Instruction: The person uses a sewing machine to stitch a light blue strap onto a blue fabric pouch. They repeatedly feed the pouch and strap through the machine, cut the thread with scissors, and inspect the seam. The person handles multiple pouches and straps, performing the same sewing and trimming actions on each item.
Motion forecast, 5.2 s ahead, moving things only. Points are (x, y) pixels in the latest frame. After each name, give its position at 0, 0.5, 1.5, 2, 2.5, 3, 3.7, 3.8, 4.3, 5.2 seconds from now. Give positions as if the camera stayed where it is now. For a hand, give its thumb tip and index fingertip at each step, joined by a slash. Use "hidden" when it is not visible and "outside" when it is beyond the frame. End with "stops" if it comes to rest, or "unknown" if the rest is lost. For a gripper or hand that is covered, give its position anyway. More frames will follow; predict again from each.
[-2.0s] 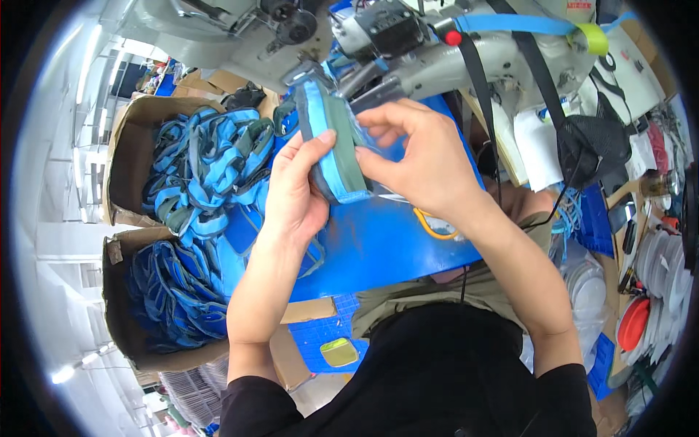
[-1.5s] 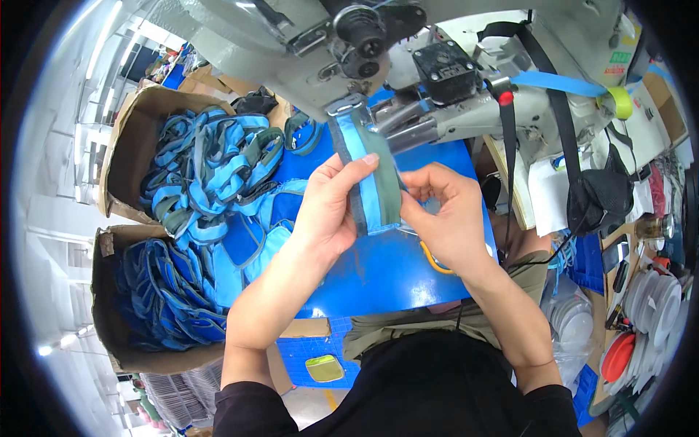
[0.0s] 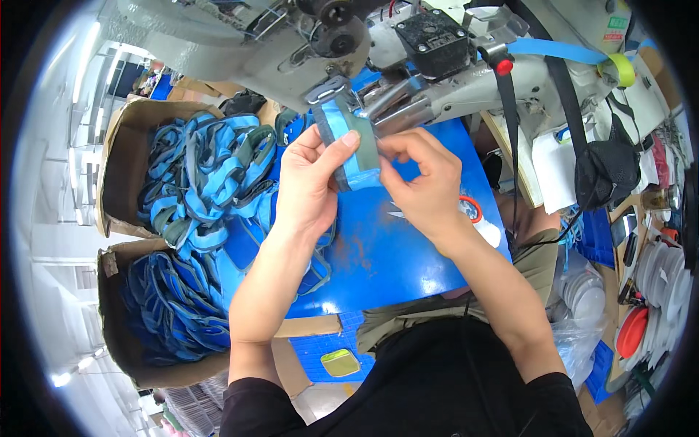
blue and grey fabric pouch: (349, 144) (353, 152) (360, 158) (356, 153) (354, 142) (374, 152) (361, 144) (363, 148) (368, 217) (382, 229)
left hand: (352, 137)/(351, 126) (348, 134)/(345, 118) (346, 122)/(342, 108) (353, 137)/(348, 117) (383, 151)/(363, 131) (412, 186)/(390, 137) (371, 123)/(367, 127) (364, 129)/(363, 132) (378, 223)/(371, 201) (341, 166)/(357, 198)
right hand: (380, 159)/(383, 146) (378, 159)/(378, 140) (381, 163)/(378, 146) (384, 167)/(378, 149) (387, 130)/(383, 140) (464, 119)/(443, 138) (393, 152)/(393, 136) (388, 157)/(388, 140) (405, 241)/(411, 235) (406, 198)/(426, 193)

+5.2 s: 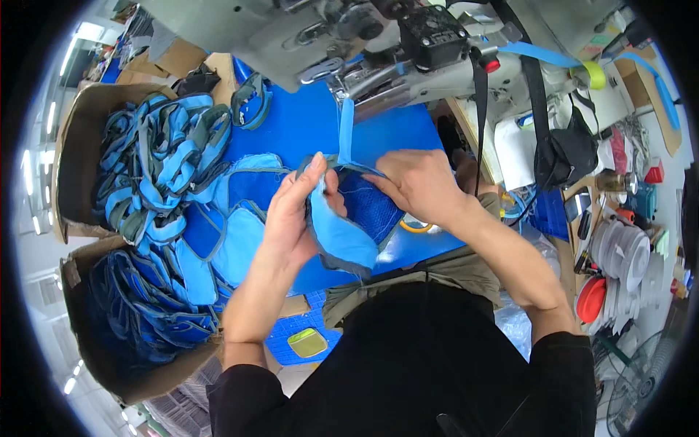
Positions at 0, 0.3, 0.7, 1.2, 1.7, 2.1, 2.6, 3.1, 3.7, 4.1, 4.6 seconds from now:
blue and grey fabric pouch: (352, 216) (311, 193) (341, 248) (349, 240) (365, 232) (363, 259) (327, 278) (343, 261) (312, 275) (259, 247) (272, 232)
light blue binding strap: (541, 54) (541, 54) (541, 54) (541, 54) (541, 54) (541, 54) (541, 54) (541, 54) (291, 177) (300, 154) (346, 119)
left hand: (311, 157)/(327, 188) (187, 166)/(199, 191) (391, 321)/(408, 300) (356, 264)/(380, 266) (388, 285)/(407, 288) (341, 290)/(361, 317) (276, 311)/(295, 311) (363, 322)/(366, 304) (267, 233)/(267, 217) (239, 221)/(237, 214) (336, 143)/(326, 136)
right hand: (372, 185)/(391, 180) (412, 193)/(429, 195) (377, 230)/(377, 206) (410, 259)/(396, 241) (404, 277)/(402, 259) (413, 254)/(415, 249) (406, 255)/(419, 248) (376, 253)/(378, 238) (454, 166)/(458, 140) (496, 52)/(502, 54) (509, 56)/(522, 69)

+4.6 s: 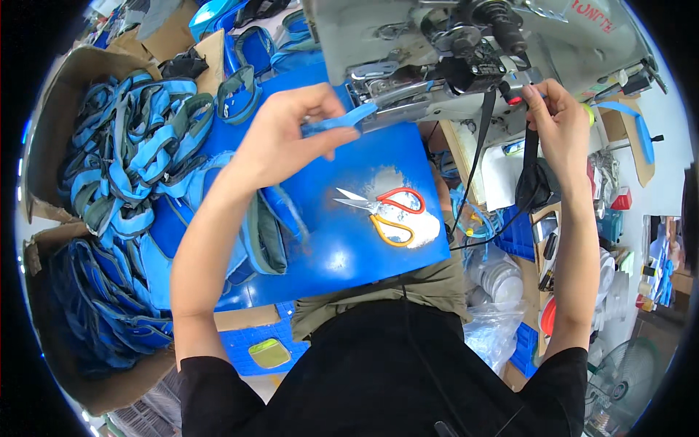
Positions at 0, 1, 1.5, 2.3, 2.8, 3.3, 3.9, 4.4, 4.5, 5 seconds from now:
blue and grey fabric pouch: (268, 224) (314, 166) (352, 151) (337, 129) (323, 127) (337, 126) (360, 176) (328, 168) (328, 169) (355, 170)
light blue binding strap: (349, 117) (566, 117) (567, 121) (557, 130) (555, 132) (580, 125) (566, 141) stops
left hand: (351, 138)/(341, 129) (342, 137)/(313, 127) (357, 126)/(346, 112) (320, 83)/(331, 57) (318, 48)/(333, 45) (320, 143)/(308, 131) (344, 144)/(356, 124) (349, 121)/(338, 118) (349, 126)/(338, 121) (356, 151)/(363, 138)
right hand: (523, 86)/(529, 99) (609, 155)/(607, 167) (612, 167)/(611, 181) (595, 184)/(594, 199) (595, 184)/(594, 197) (591, 197)/(602, 187) (374, 229)/(384, 234) (361, 148)/(360, 132) (362, 150)/(359, 138) (362, 148)/(362, 142)

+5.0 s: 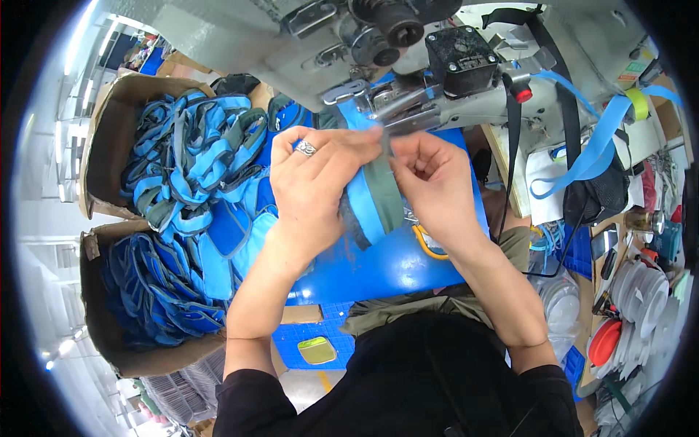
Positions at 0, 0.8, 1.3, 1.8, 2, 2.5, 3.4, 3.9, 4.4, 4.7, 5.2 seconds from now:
blue and grey fabric pouch: (369, 184) (366, 172) (356, 155) (362, 160) (364, 170) (369, 182) (367, 174) (369, 172) (363, 157) (359, 157) (353, 139)
left hand: (367, 166)/(370, 153) (363, 161)/(367, 146) (356, 140)/(357, 130) (379, 147)/(368, 128) (379, 137)/(364, 114) (381, 127)/(360, 97) (382, 177)/(378, 161) (388, 164)/(384, 156) (374, 125)/(369, 120) (376, 150)/(371, 132) (360, 124)/(362, 116)
right hand: (379, 162)/(381, 155) (376, 150)/(381, 134) (377, 152)/(390, 138) (382, 164)/(389, 151) (382, 164)/(386, 144) (389, 166)/(385, 150) (404, 210)/(408, 192) (405, 211)/(406, 199) (392, 183)/(394, 172) (386, 174)/(389, 163) (382, 157)/(384, 138)

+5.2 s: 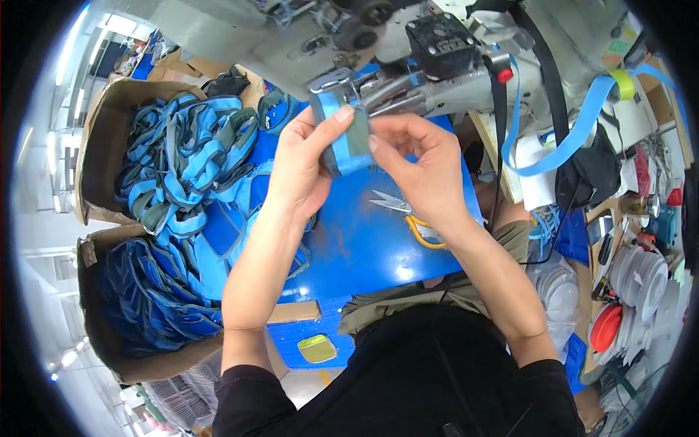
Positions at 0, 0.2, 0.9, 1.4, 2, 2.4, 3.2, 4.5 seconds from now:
blue and grey fabric pouch: (341, 131) (338, 130) (345, 138) (344, 139) (346, 142) (339, 141) (344, 142) (358, 148)
left hand: (346, 116)/(349, 109) (339, 126)/(347, 115) (346, 125)/(348, 112) (340, 122)/(338, 111) (345, 124)/(341, 110) (329, 125)/(334, 125) (348, 129)/(342, 119) (410, 161)/(373, 109)
right hand: (370, 148)/(371, 129) (372, 158)/(380, 134) (370, 155)/(375, 140) (368, 151)/(367, 129) (369, 155)/(365, 134) (364, 157)/(364, 140) (372, 174)/(370, 152) (436, 122)/(420, 116)

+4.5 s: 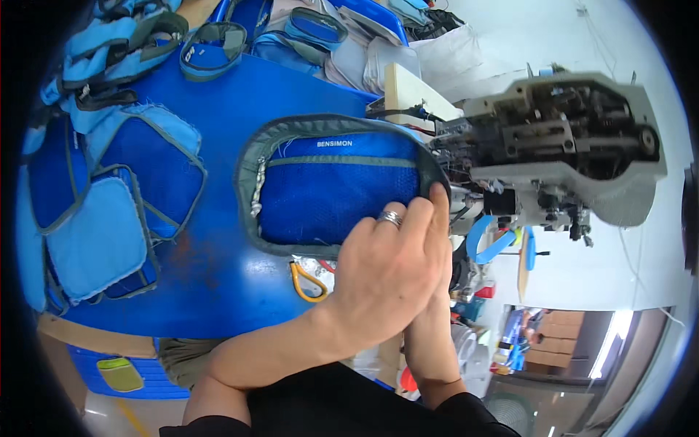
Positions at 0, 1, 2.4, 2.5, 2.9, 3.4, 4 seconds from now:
blue and grey fabric pouch: (333, 186) (386, 190) (384, 203) (384, 205) (392, 202) (363, 199) (365, 202)
left hand: (429, 246)/(435, 190) (410, 168)/(397, 180) (399, 191)/(394, 173) (402, 194)/(397, 174) (400, 220)/(396, 194) (400, 159)/(391, 152) (398, 192)/(393, 172)
right hand: (425, 213)/(408, 195) (399, 225)/(392, 208) (389, 226)/(394, 202) (388, 225)/(395, 203) (389, 226)/(401, 213) (370, 201)/(372, 194) (360, 208)/(367, 194)

